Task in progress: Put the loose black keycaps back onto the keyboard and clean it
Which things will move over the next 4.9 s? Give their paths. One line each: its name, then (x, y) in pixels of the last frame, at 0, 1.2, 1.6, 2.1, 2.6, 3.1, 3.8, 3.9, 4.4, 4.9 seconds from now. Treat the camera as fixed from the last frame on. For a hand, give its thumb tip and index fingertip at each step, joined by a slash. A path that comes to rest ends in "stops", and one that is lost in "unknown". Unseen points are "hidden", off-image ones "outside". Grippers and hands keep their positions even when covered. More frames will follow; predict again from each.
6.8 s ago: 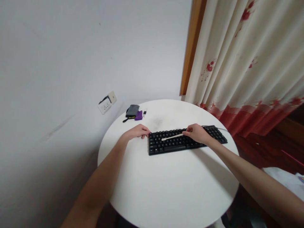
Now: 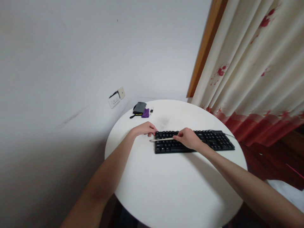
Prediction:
white toothbrush: (162, 139) (170, 142) (168, 142) (186, 141) (170, 141) (174, 141) (199, 141) (200, 141) (184, 141) (166, 142)
right hand: (173, 136)/(178, 142) (181, 139)/(187, 144) (180, 139)/(185, 144) (197, 138)/(203, 143) (181, 139)/(186, 142) (185, 138)/(190, 142) (209, 138)/(216, 142) (210, 138)/(218, 142) (195, 138)/(201, 142) (179, 139)/(185, 142)

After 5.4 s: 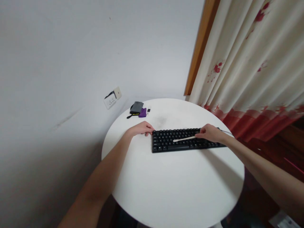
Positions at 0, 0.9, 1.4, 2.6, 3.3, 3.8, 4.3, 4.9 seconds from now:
white toothbrush: (185, 139) (185, 139) (205, 138) (207, 137) (228, 135) (224, 135) (234, 135) (229, 135)
right hand: (196, 135)/(202, 138) (197, 136)/(204, 139) (215, 136)/(224, 140) (218, 135)/(225, 138) (239, 132)/(242, 135) (236, 132)/(238, 133) (247, 133)/(248, 134) (240, 133)/(242, 135)

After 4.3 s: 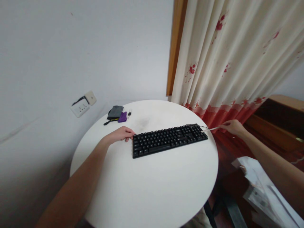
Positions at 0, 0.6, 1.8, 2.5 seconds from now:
white toothbrush: (211, 129) (207, 130) (193, 133) (192, 134)
right hand: (220, 126)/(222, 127) (215, 126)/(217, 128) (202, 128)/(204, 131) (201, 130)/(203, 133)

